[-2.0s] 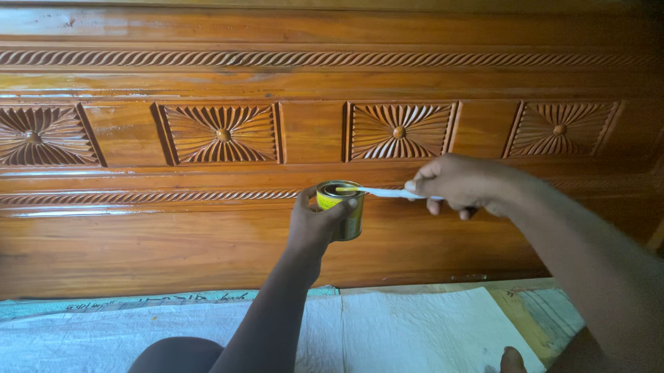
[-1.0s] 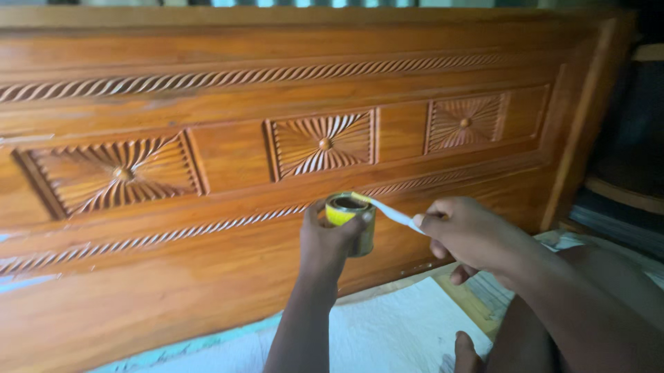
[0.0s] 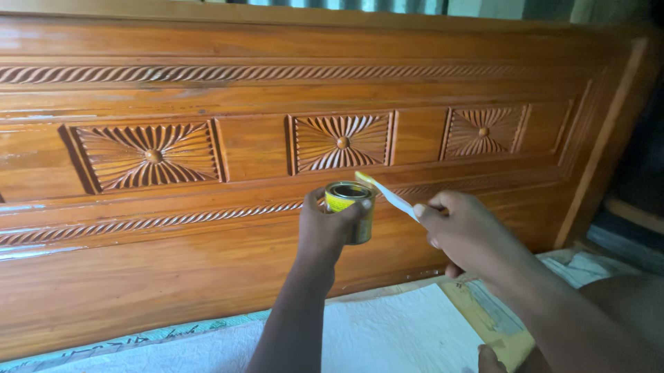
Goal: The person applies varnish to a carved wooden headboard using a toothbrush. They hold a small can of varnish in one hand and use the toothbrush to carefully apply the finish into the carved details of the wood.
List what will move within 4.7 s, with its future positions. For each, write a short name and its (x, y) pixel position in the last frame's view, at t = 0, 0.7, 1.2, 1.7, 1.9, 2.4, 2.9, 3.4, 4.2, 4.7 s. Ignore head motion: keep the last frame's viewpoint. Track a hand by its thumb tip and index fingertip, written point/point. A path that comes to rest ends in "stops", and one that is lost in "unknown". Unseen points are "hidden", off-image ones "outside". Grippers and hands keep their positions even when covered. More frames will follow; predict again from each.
small yellow varnish can: (350, 212) (337, 209) (325, 201) (317, 212) (309, 219) (304, 225) (302, 227) (298, 234) (300, 244) (305, 242)
white toothbrush with yellow head: (397, 201) (381, 196) (375, 184) (359, 157) (341, 159) (347, 157) (354, 156) (358, 171) (346, 166) (335, 172)
left hand: (366, 205)/(332, 192) (352, 200)/(319, 187) (340, 193)/(306, 179) (331, 202)/(302, 189) (321, 210)/(295, 197) (317, 216)/(289, 203) (315, 216)/(286, 205) (311, 223)/(283, 210) (313, 233)/(283, 221) (317, 232)/(291, 219)
right hand: (416, 208)/(425, 226) (404, 197)/(411, 214) (400, 183)/(405, 197) (381, 158)/(385, 158) (359, 157)/(362, 155) (366, 159)/(369, 155) (374, 158)/(376, 156) (373, 171)/(377, 169) (364, 170)/(367, 166) (353, 173)/(358, 169)

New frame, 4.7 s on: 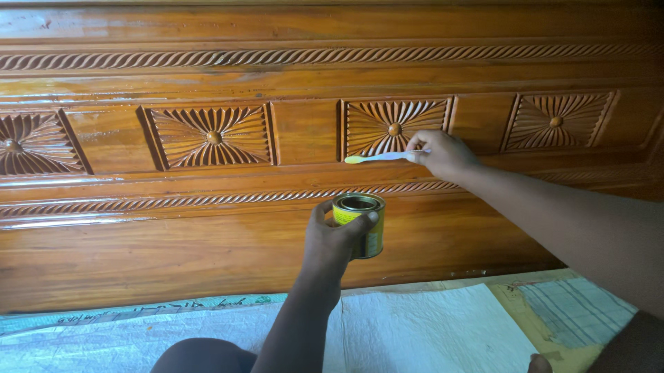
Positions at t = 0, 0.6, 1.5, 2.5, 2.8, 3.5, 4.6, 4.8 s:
small yellow varnish can: (359, 225) (364, 224) (363, 226) (363, 228) (362, 230) (369, 230) (379, 238) (377, 235)
white toothbrush with yellow head: (389, 156) (415, 148) (421, 158) (457, 127) (448, 141) (457, 125) (459, 108) (461, 111)
left hand: (373, 215)/(344, 201) (378, 215)/(349, 200) (378, 216)/(348, 202) (379, 219)/(349, 205) (377, 220)/(348, 207) (384, 220)/(355, 207) (394, 229)/(365, 215) (391, 225)/(360, 212)
right hand: (408, 158)/(413, 154) (435, 150)/(436, 151) (440, 159)/(440, 159) (473, 148)/(471, 147) (469, 152)/(467, 151) (478, 130)/(477, 127) (477, 111)/(476, 107) (481, 113)/(480, 110)

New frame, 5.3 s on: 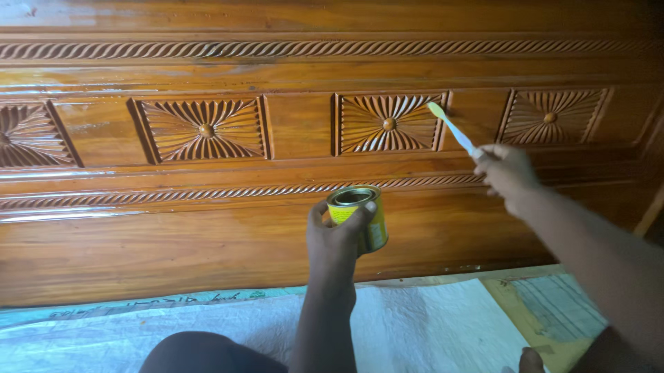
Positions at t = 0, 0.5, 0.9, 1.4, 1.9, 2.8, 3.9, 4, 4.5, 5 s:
small yellow varnish can: (358, 219) (367, 236) (372, 244) (390, 246) (392, 247) (361, 237) (348, 230) (348, 229) (351, 225) (352, 225)
white toothbrush with yellow head: (460, 136) (436, 188) (423, 204) (424, 226) (427, 226) (412, 210) (398, 204) (401, 202) (407, 196) (410, 191)
left hand: (370, 206)/(340, 198) (389, 227)/(349, 211) (396, 237)/(354, 219) (419, 249)/(375, 219) (420, 248)/(376, 220) (381, 221)/(341, 215) (370, 212)/(322, 211) (371, 212)/(323, 210) (377, 207)/(324, 205) (378, 209)/(328, 206)
right hand: (479, 159)/(476, 160) (464, 201)/(456, 201) (471, 187)/(467, 199) (443, 205)/(449, 218) (446, 203)/(452, 220) (451, 202)/(437, 205) (440, 201)/(426, 200) (445, 207)/(428, 198) (450, 200)/(435, 199) (453, 196)/(439, 193)

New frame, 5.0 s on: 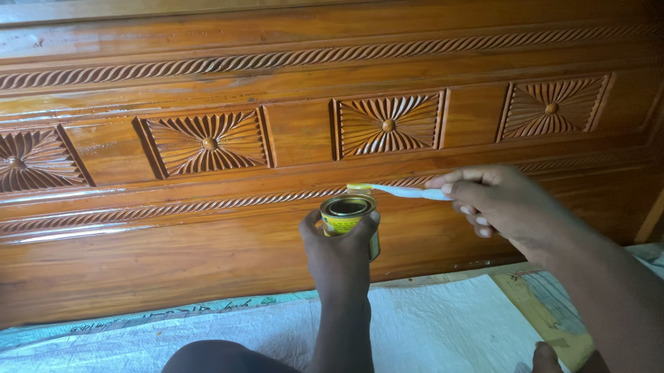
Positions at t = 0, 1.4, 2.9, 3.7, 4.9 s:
small yellow varnish can: (351, 228) (360, 234) (354, 213) (363, 200) (350, 202)
white toothbrush with yellow head: (407, 192) (404, 198) (404, 185) (410, 178) (445, 130)
left hand: (375, 211)/(327, 209) (378, 222)/(339, 212) (372, 199)/(336, 192) (382, 189)/(345, 177) (366, 189)/(326, 181)
right hand: (449, 194)/(436, 192) (428, 187)/(414, 191) (439, 180)/(423, 181) (445, 178)/(429, 179) (473, 133)/(463, 130)

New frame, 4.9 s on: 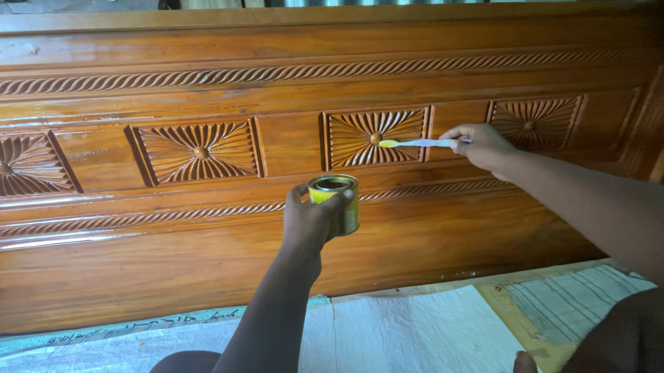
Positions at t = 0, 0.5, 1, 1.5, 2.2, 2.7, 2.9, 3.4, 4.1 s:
small yellow varnish can: (335, 205) (341, 210) (337, 218) (338, 219) (332, 223) (340, 227) (339, 226) (337, 227) (346, 228)
white toothbrush with yellow head: (425, 143) (457, 151) (456, 167) (433, 162) (449, 174) (420, 163) (411, 162) (413, 168) (425, 178)
left hand: (349, 192)/(314, 186) (357, 198)/(324, 191) (352, 207)/(322, 199) (352, 207)/(321, 199) (347, 211)/(311, 203) (354, 214)/(320, 205) (353, 215)/(321, 205) (352, 215)/(319, 206) (360, 217)/(325, 207)
right hand: (451, 146)/(442, 143) (484, 158)/(474, 157) (484, 181)/(474, 177) (458, 175)/(451, 168) (475, 190)/(466, 184) (445, 180)/(437, 169) (437, 180)/(427, 171) (438, 175)/(431, 174) (451, 188)/(442, 185)

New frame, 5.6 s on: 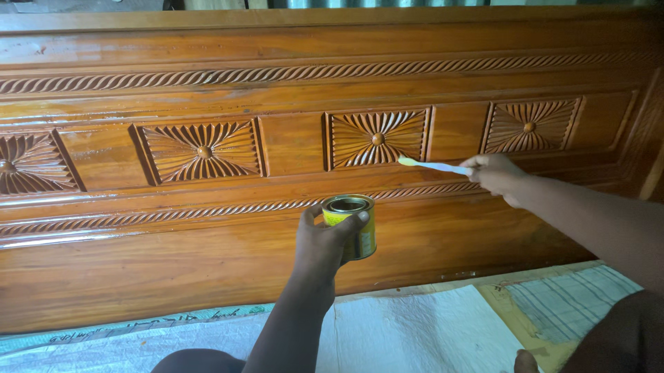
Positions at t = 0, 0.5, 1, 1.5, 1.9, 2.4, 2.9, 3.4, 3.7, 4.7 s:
white toothbrush with yellow head: (441, 167) (444, 162) (450, 138) (450, 132) (448, 133) (446, 108) (433, 87) (421, 79) (414, 102) (397, 87)
right hand: (468, 175)/(460, 173) (473, 173)/(465, 172) (476, 142)/(469, 141) (473, 137)/(466, 136) (474, 138)/(466, 136) (476, 107)/(467, 106) (458, 69)/(447, 70) (451, 62)/(444, 63) (433, 82)/(429, 82) (421, 72)/(418, 73)

